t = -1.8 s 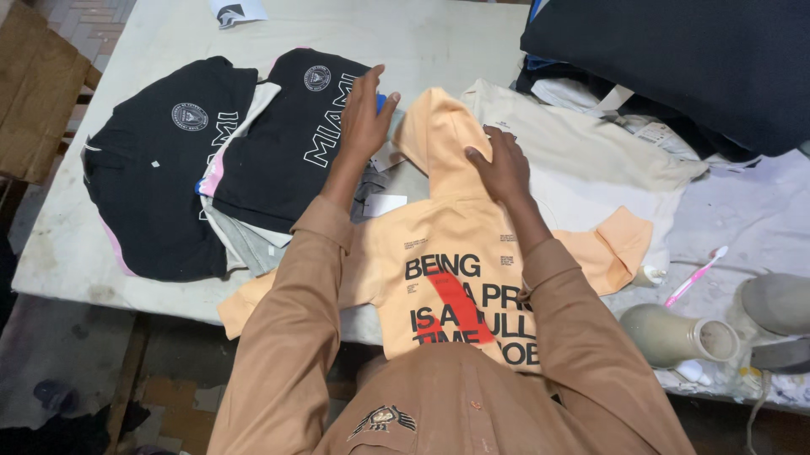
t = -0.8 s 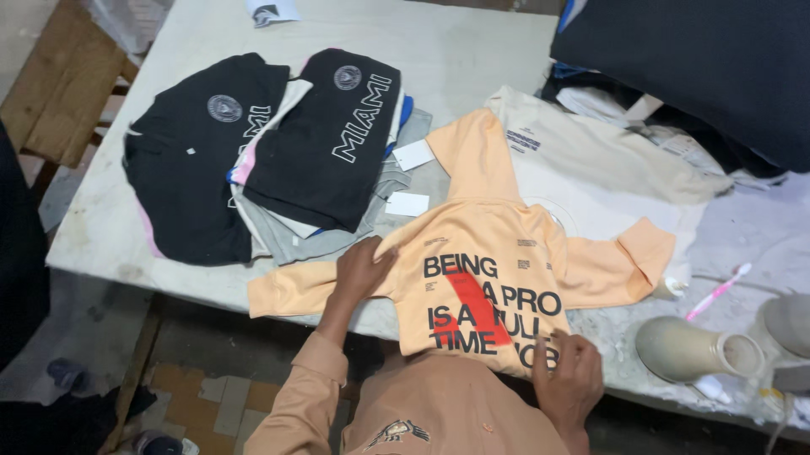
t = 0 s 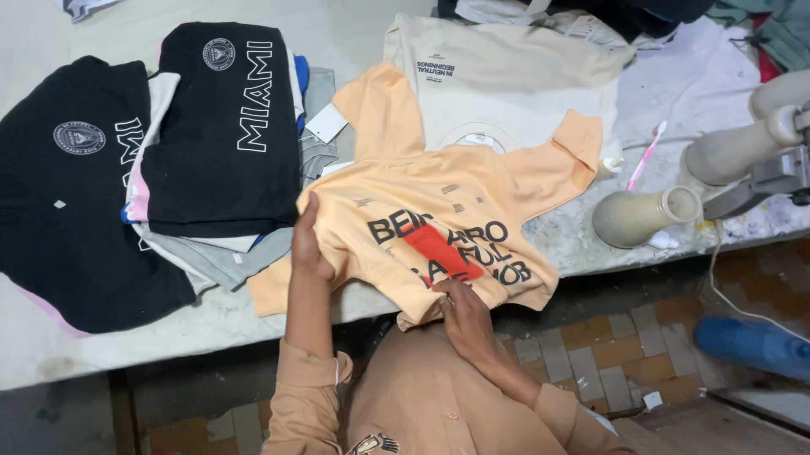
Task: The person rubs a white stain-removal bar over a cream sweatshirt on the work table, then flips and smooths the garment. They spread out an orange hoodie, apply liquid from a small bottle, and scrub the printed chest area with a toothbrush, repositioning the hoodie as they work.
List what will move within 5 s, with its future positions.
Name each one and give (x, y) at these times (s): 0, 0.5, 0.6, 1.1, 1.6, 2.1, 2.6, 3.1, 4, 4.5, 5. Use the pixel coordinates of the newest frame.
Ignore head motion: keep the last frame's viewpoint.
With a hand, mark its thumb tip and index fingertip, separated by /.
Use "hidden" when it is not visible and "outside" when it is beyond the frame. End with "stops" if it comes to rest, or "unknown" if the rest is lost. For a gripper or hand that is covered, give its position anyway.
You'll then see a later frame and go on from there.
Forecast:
orange hoodie: (430, 221) (410, 175) (425, 175) (435, 192) (444, 208) (457, 218) (439, 208) (450, 200) (440, 206) (441, 190) (446, 198)
left hand: (311, 191)/(337, 183) outside (485, 14)/outside (407, 298)/(389, 277) (389, 308)/(378, 315) (389, 341)/(382, 340) (413, 219)/(397, 189) (324, 172)/(311, 172) (408, 134)/(397, 121) (443, 229)/(423, 193) (450, 242)/(434, 209)
right hand: (439, 296)/(438, 288) (507, 255)/(508, 242) (534, 225)/(534, 216) (510, 265)/(524, 247) (576, 292)/(569, 282) (559, 297)/(564, 300) (454, 224)/(462, 187) (536, 122)/(573, 107) (475, 137)/(490, 115) (464, 189)/(475, 154) (457, 240)/(449, 225)

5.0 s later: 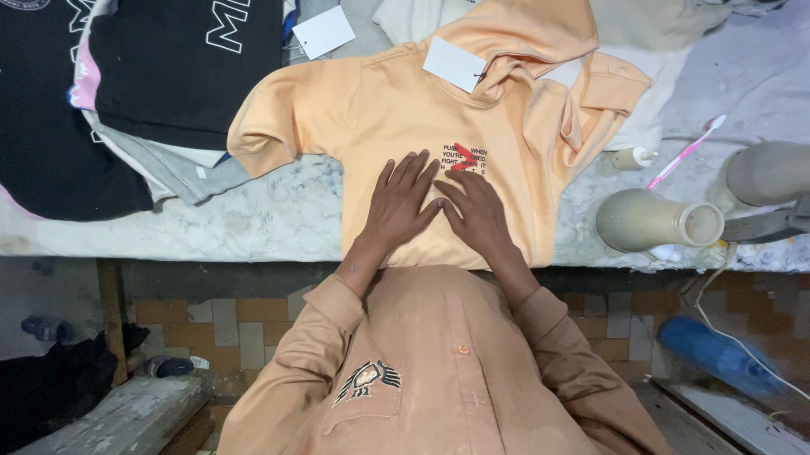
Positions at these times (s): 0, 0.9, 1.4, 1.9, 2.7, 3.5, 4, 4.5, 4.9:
left hand: (438, 200)/(429, 161) (431, 190)/(430, 183) (424, 210)/(423, 200) (422, 223)/(415, 216) (425, 218)/(418, 192) (425, 218)/(416, 203) (425, 218)/(416, 206) (438, 198)/(401, 169) (430, 194)/(408, 159)
right hand: (447, 200)/(442, 182) (445, 201)/(442, 181) (432, 201)/(436, 197) (433, 196)/(443, 200) (430, 198)/(437, 195) (432, 193)/(442, 196) (451, 176)/(458, 179) (443, 195)/(444, 187) (439, 193)/(443, 187)

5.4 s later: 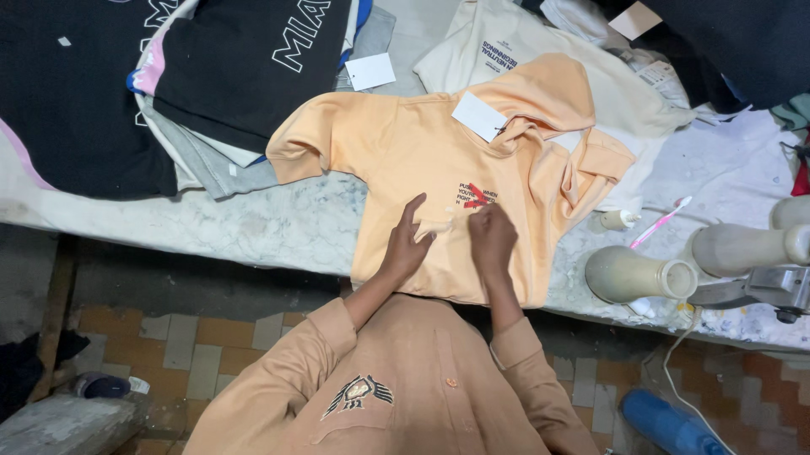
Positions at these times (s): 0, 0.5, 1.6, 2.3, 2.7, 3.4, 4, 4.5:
left hand: (432, 235)/(423, 195) (437, 235)/(421, 190) (447, 233)/(445, 195) (432, 209)/(434, 206) (433, 212)/(433, 205) (432, 215)/(442, 208) (441, 215)/(439, 209) (440, 215)/(441, 212)
right hand: (472, 215)/(477, 218) (447, 227)/(453, 229) (552, 307)/(556, 296) (437, 215)/(442, 210) (438, 214)/(445, 214) (548, 241)/(552, 253) (557, 316)/(563, 313) (492, 251)/(494, 240)

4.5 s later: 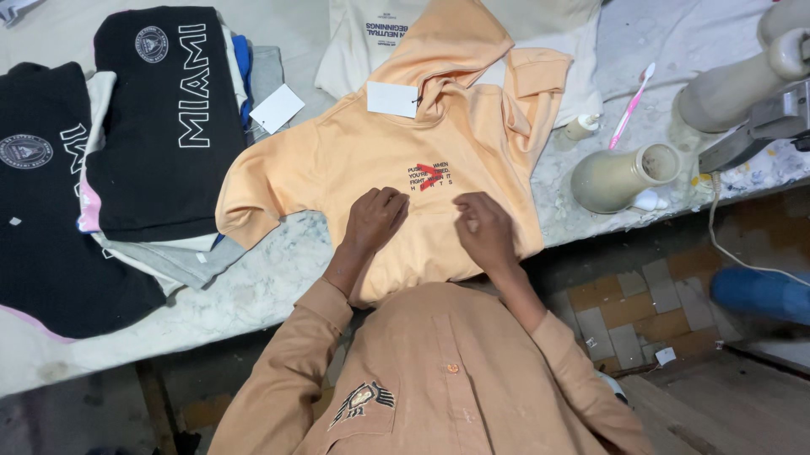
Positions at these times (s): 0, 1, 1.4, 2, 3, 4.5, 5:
orange hoodie: (418, 174) (412, 171) (411, 173) (419, 176) (411, 174) (400, 175) (400, 174)
small white dropper bottle: (648, 200) (648, 200) (648, 200) (648, 200) hidden (439, 206) (435, 203)
left hand: (406, 204)/(404, 200) (397, 220)/(390, 213) (398, 227)/(400, 201) (430, 230)/(407, 192) (432, 229)/(399, 186) (429, 249)/(410, 219) (429, 249)/(411, 218)
right hand: (467, 215)/(463, 204) (409, 190)/(414, 187) (550, 200)/(555, 200) (557, 274)/(554, 250) (629, 209)/(646, 184) (445, 206)/(445, 188) (441, 201)/(440, 184)

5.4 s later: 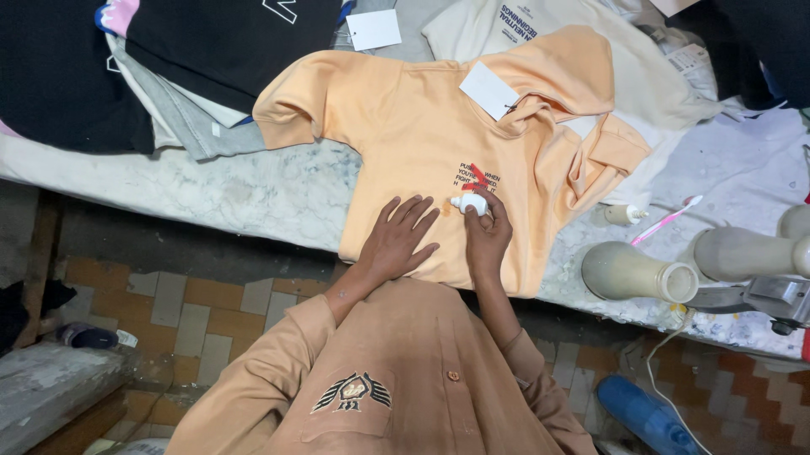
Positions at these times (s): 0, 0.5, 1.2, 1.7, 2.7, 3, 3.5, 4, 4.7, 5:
small white dropper bottle: (470, 202) (471, 200) (663, 326) (663, 316) (670, 317) stops
pink and white toothbrush: hidden hidden hidden hidden (790, 255) (459, 246) (467, 234) (476, 231) (448, 234) (480, 234)
left hand: (435, 246)/(435, 210) (435, 245)/(434, 210) (432, 246)/(432, 213) (432, 244)/(432, 213) (445, 226)/(433, 180) (445, 243)/(435, 179) stops
right hand: (468, 208)/(476, 191) (468, 205)/(477, 189) (648, 327)/(679, 319) (657, 292)/(697, 304) (754, 264)/(759, 258) (460, 254)/(458, 237) (469, 246)/(472, 226) (473, 245)/(479, 228) (454, 248)/(455, 224) (475, 251)/(483, 230)

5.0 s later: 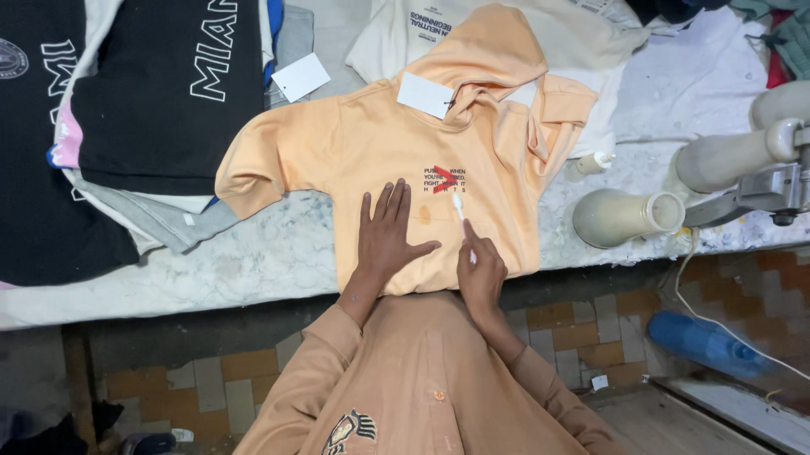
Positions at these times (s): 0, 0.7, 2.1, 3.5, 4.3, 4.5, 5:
pink and white toothbrush: (464, 226) (438, 233) (482, 220) (484, 230) (443, 243) (468, 230) (451, 241)
left hand: (439, 247)/(404, 186) (438, 247)/(402, 185) (209, 135)/(222, 133) (88, 147)/(49, 136) (359, 195)/(315, 157) (343, 183)/(284, 157) (395, 205)/(383, 166)
right hand: (465, 244)/(466, 222) (447, 248)/(442, 224) (485, 234)/(486, 213) (486, 248)/(489, 225) (452, 254)/(449, 234) (468, 245)/(470, 227) (455, 254)/(456, 236)

